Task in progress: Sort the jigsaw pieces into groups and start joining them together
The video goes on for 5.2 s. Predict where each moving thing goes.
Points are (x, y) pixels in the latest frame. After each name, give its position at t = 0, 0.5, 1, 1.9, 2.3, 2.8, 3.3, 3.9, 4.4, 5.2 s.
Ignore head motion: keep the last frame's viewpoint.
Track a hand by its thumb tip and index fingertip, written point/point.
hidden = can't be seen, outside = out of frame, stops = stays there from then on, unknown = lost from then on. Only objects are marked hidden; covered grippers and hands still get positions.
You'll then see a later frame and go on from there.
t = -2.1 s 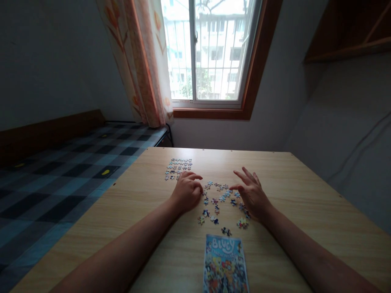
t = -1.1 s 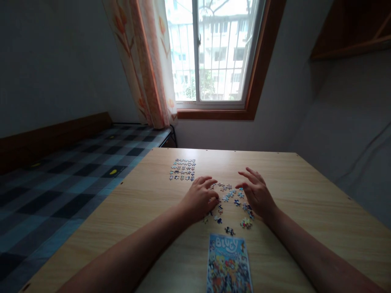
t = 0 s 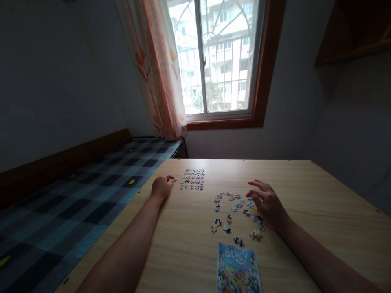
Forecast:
pinkish jigsaw piece: (174, 181) (179, 177) (181, 170) stops
gray-blue jigsaw piece: (238, 197) (238, 197) (238, 197) (238, 197) (238, 197) (238, 197) (246, 191) (256, 182) (254, 171) (253, 168)
left hand: (170, 180)/(174, 179) (177, 177)/(178, 177) (180, 170)/(182, 171) (182, 171)/(185, 171) (179, 170)/(181, 169) (175, 167)/(173, 167) (173, 172)/(170, 174) (172, 173)/(172, 176) (171, 170)/(172, 168) (166, 169)/(168, 170)
right hand: (251, 192)/(247, 197) (250, 193)/(246, 197) (249, 193)/(246, 197) (250, 193)/(247, 197) (250, 192)/(244, 192) (243, 193)/(235, 192) (253, 181)/(245, 189) (257, 178)/(255, 182) (256, 171)/(253, 171) (255, 169)/(253, 166)

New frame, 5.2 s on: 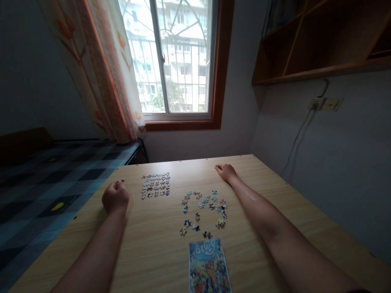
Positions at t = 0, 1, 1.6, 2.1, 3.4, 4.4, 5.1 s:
light blue jigsaw piece: (214, 192) (214, 192) (214, 192) (214, 192) (214, 192) (214, 192) (222, 169)
left hand: (119, 183)/(123, 182) (123, 184)/(125, 183) (124, 184)/(125, 182) stops
right hand: (217, 168)/(215, 166) (215, 168)/(214, 170) (215, 168)/(213, 170) (215, 168)/(211, 168) (216, 168)/(213, 167) (214, 189)/(216, 187) (223, 169)/(220, 170)

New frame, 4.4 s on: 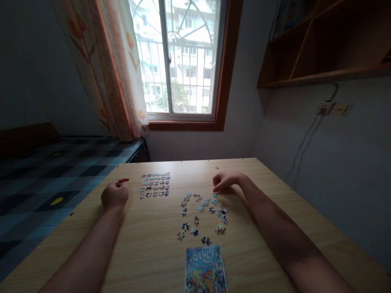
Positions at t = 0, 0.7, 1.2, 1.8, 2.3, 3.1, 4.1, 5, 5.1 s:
light blue jigsaw piece: (216, 195) (224, 171) (222, 169) stops
pale multicolored jigsaw piece: (189, 195) (189, 195) (189, 195) (189, 195) (189, 195) (226, 173) (225, 169) stops
right hand: (215, 192)/(217, 189) (225, 172)/(222, 172) (223, 171)/(220, 168) (222, 172)/(219, 168) (202, 177)/(200, 179) (226, 175)/(226, 175) (224, 171)/(224, 168) stops

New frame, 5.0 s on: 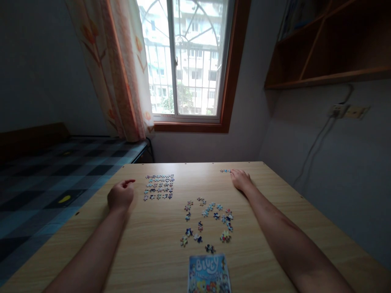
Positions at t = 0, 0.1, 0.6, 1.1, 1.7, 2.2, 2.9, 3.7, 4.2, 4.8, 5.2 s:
reddish multicolored jigsaw piece: (190, 203) (190, 203) (190, 203) (190, 203) (200, 187) (233, 174) stops
brown and blue jigsaw piece: (200, 199) (200, 199) (200, 199) (200, 199) (200, 199) (200, 199) (200, 199) (200, 199) (200, 199) (200, 199) (207, 188)
right hand: (231, 174)/(229, 171) (231, 173)/(230, 171) (232, 173)/(230, 171) (215, 176)/(212, 175) (202, 187)/(201, 190) (234, 174)/(233, 174) (239, 173)/(235, 172) (236, 173)/(233, 172) (236, 173)/(233, 172) (208, 191)/(201, 199) (212, 189)/(206, 190)

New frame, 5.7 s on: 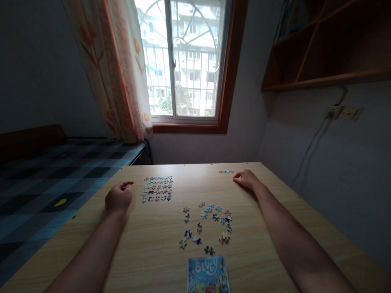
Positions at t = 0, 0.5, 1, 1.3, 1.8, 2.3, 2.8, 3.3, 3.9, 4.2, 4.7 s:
brown and blue jigsaw piece: (234, 179) (218, 177) (216, 173) stops
gray multicolored jigsaw piece: (202, 205) (202, 205) (202, 205) (202, 205) (202, 205) (202, 205) (202, 205) (213, 189) (221, 177) stops
right hand: (234, 179)/(233, 180) (219, 179)/(216, 177) (219, 178)/(216, 174) (220, 178)/(217, 172) (219, 177)/(217, 174) (220, 176)/(217, 172) (200, 203)/(198, 202) (213, 190)/(211, 189) (223, 178)/(219, 179) stops

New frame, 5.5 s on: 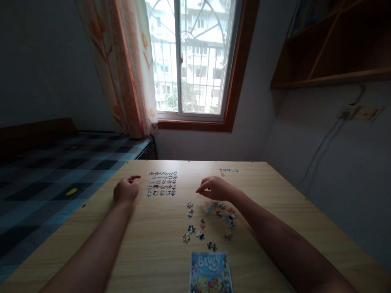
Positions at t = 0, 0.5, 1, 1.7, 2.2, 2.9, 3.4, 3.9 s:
orange and blue jigsaw piece: (190, 204) (214, 189) (229, 177) (227, 174) stops
dark blue and white jigsaw piece: (191, 214) (191, 214) (191, 214) (191, 214) (191, 214) (191, 214) (214, 188) (233, 176)
right hand: (201, 193)/(196, 195) (217, 189)/(214, 190) (229, 176)/(230, 177) (228, 174)/(226, 174) (227, 173)/(226, 174) (201, 202)/(195, 205) (217, 187)/(213, 189) (236, 177)/(233, 177)

